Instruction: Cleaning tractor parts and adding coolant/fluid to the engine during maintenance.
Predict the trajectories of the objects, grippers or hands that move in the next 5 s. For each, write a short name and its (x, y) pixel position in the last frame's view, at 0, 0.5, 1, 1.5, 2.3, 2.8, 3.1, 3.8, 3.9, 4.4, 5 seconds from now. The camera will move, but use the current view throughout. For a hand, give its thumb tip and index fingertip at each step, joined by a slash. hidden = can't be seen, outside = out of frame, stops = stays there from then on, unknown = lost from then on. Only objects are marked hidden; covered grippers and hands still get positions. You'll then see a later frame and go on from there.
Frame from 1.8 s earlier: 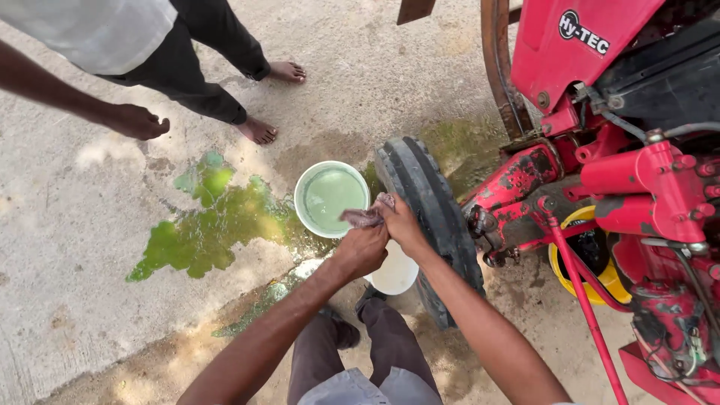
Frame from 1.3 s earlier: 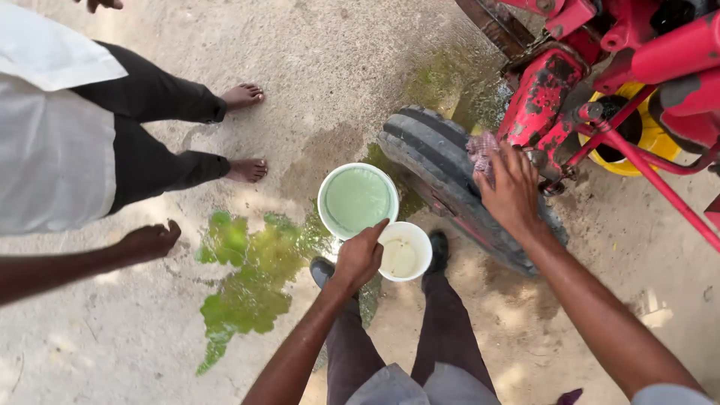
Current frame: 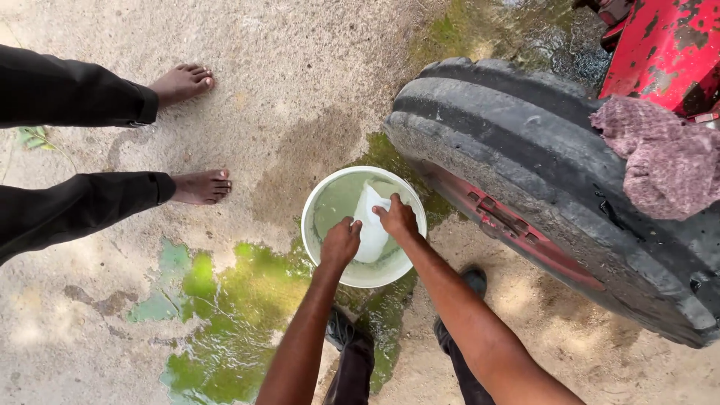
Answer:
white plastic container: (372, 223) (399, 244) outside hidden hidden hidden hidden hidden hidden hidden hidden
left hand: (358, 222)/(352, 221) (377, 245)/(355, 227) outside unknown
right hand: (373, 209)/(391, 201) (401, 284)/(414, 277) outside unknown

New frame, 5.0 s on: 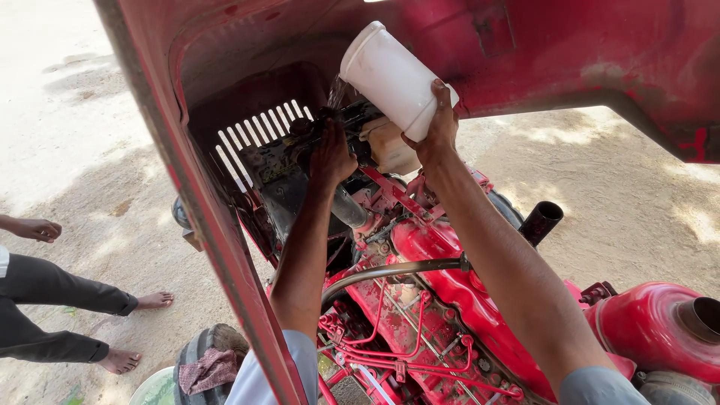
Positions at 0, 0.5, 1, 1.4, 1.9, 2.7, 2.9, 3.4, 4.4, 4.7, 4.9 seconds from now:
white plastic container: (396, 81) (396, 71) (396, 65) (400, 62) (399, 60) (397, 52) (397, 49) (394, 43) (349, 62) (353, 72) (374, 87)
left hand: (352, 157)/(335, 118) (351, 156)/(335, 121) (351, 153)/(334, 118) (350, 154)/(334, 119) (350, 155)/(334, 119) (350, 155)/(331, 120) (349, 155)/(332, 120) (350, 154)/(332, 120) (351, 154)/(333, 121) (348, 150)/(333, 122) (354, 158)/(350, 149)
right hand: (436, 82)/(436, 98) (436, 68)/(440, 85) (433, 60)/(451, 73) (434, 59)/(463, 71) (430, 56)/(464, 62) (424, 43)/(473, 45) (421, 40)/(473, 39) (415, 34)/(479, 22) (346, 72)/(394, 5) (349, 100)/(383, 23) (383, 96)/(457, 41)

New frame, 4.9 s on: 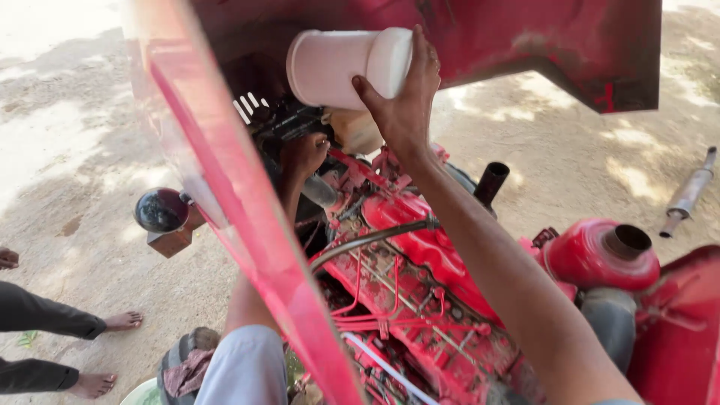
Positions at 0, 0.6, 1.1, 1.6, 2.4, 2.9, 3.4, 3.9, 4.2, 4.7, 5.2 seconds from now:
white plastic container: (349, 69) (315, 197) (215, 367) outside outside outside outside outside outside outside outside
left hand: (329, 144)/(323, 136) (301, 221)/(306, 207) (195, 391)/(185, 380) outside outside outside (135, 401)/outside outside outside outside outside
right hand: (357, 77)/(426, 21) (338, 217)/(379, 188) (270, 398)/(288, 354) outside outside outside outside outside outside outside outside

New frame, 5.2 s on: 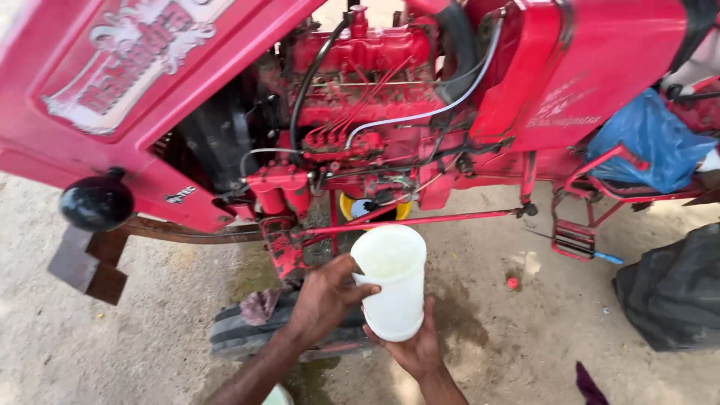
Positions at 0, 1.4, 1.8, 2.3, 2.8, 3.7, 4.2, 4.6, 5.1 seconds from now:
white plastic container: (390, 281) outside outside outside outside outside outside outside outside
left hand: (378, 289)/(362, 272) (268, 34)/(242, 22) (236, 26)/outside (227, 34)/outside (225, 35)/outside (221, 36)/(185, 3) stops
right hand: (434, 299)/(392, 285) outside outside outside outside outside outside outside outside

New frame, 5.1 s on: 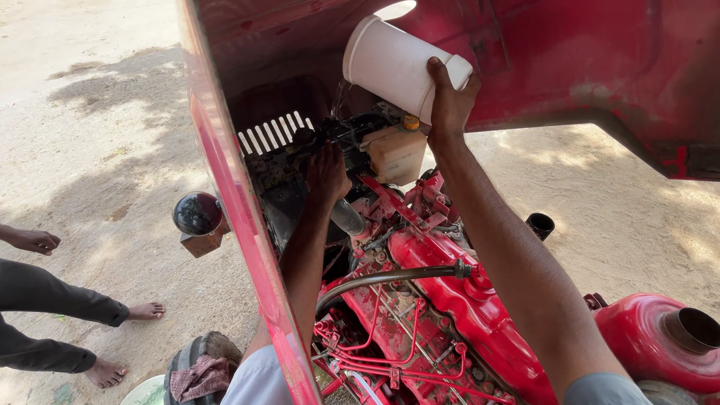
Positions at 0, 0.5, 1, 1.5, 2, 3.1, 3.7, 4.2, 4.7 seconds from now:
white plastic container: (405, 70) (402, 69) (396, 68) (395, 71) (378, 75) (388, 187) (216, 358) (127, 374) (184, 373)
left hand: (340, 176)/(336, 142) (340, 178)/(334, 143) (340, 178)/(334, 144) (337, 169)/(335, 155) (343, 155)/(338, 156) (389, 204)/(377, 183) (197, 369)/(190, 362) (125, 389)/(116, 379) (189, 364)/(184, 358)
right hand: (433, 63)/(465, 68) (424, 60)/(467, 58) (412, 58)/(472, 46) (405, 61)/(470, 43) (380, 77)/(440, 23) (435, 201)/(458, 183) (250, 397)/(272, 355) outside (193, 370)/(212, 351)

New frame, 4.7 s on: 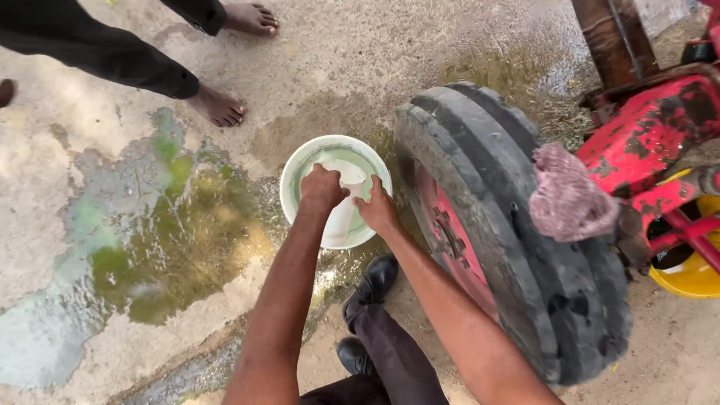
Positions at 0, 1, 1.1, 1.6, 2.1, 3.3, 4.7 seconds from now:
white plastic container: (341, 202) (455, 351) outside hidden hidden hidden hidden
left hand: (348, 192)/(336, 179) outside/(400, 371) outside unknown
right hand: (354, 201)/(376, 174) (456, 350)/(441, 313) (542, 400)/(507, 342) unknown

